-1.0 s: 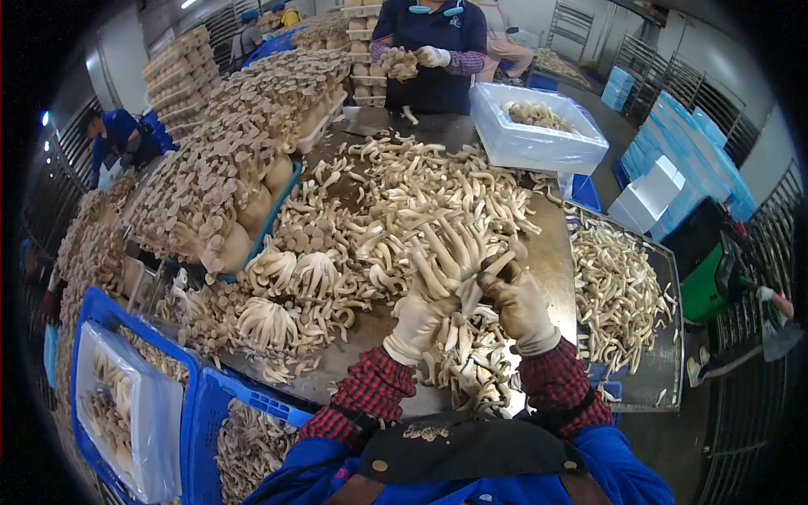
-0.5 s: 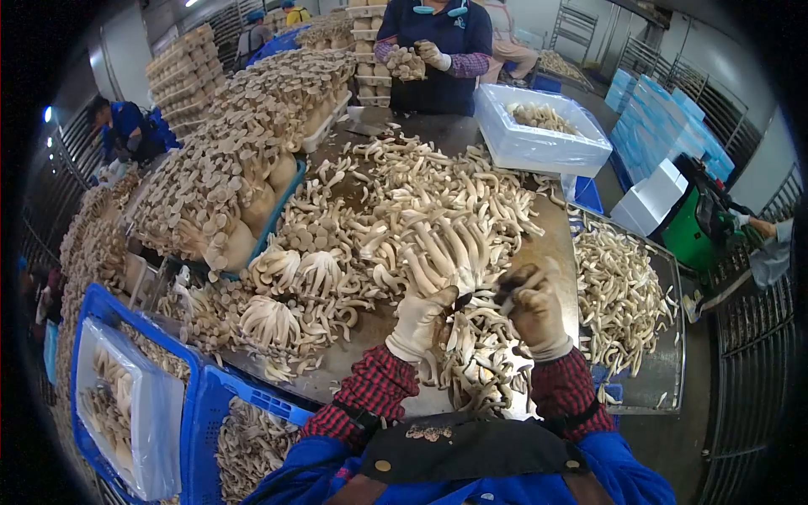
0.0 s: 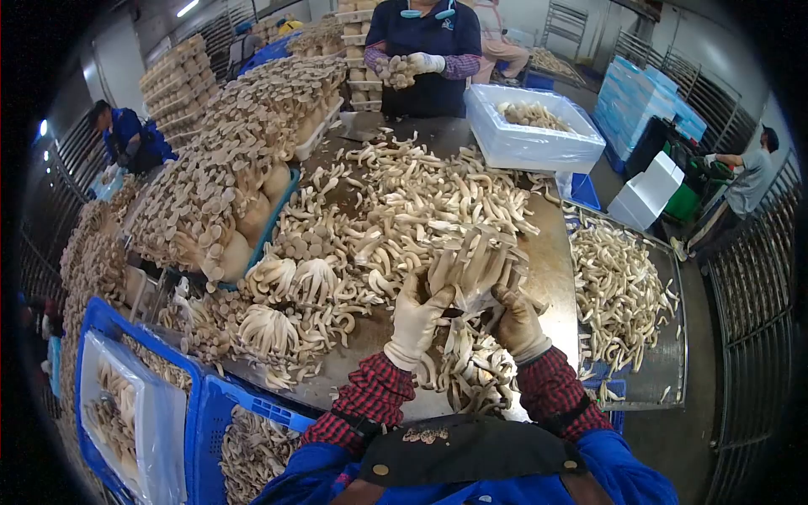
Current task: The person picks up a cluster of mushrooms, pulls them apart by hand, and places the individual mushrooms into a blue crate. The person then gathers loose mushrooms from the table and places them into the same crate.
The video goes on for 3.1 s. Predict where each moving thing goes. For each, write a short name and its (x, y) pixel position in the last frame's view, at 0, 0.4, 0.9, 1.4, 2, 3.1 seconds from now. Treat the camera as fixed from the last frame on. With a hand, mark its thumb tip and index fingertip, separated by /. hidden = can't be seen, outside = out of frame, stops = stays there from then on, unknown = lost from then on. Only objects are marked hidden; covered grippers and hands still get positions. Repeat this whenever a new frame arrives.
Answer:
long-stemmed mushroom cluster: (475, 269) (490, 269) (482, 282) (477, 279) (484, 271) (518, 298)
left hand: (448, 289)/(441, 268) (437, 284)/(441, 287) (468, 310)/(459, 274) (452, 294)/(446, 281) (454, 296)/(446, 278) (512, 340)/(495, 290)
right hand: (500, 292)/(492, 284) (517, 285)/(506, 275) (507, 300)/(499, 297) (500, 294)/(489, 292) (502, 296)/(489, 290) (540, 319)/(533, 294)

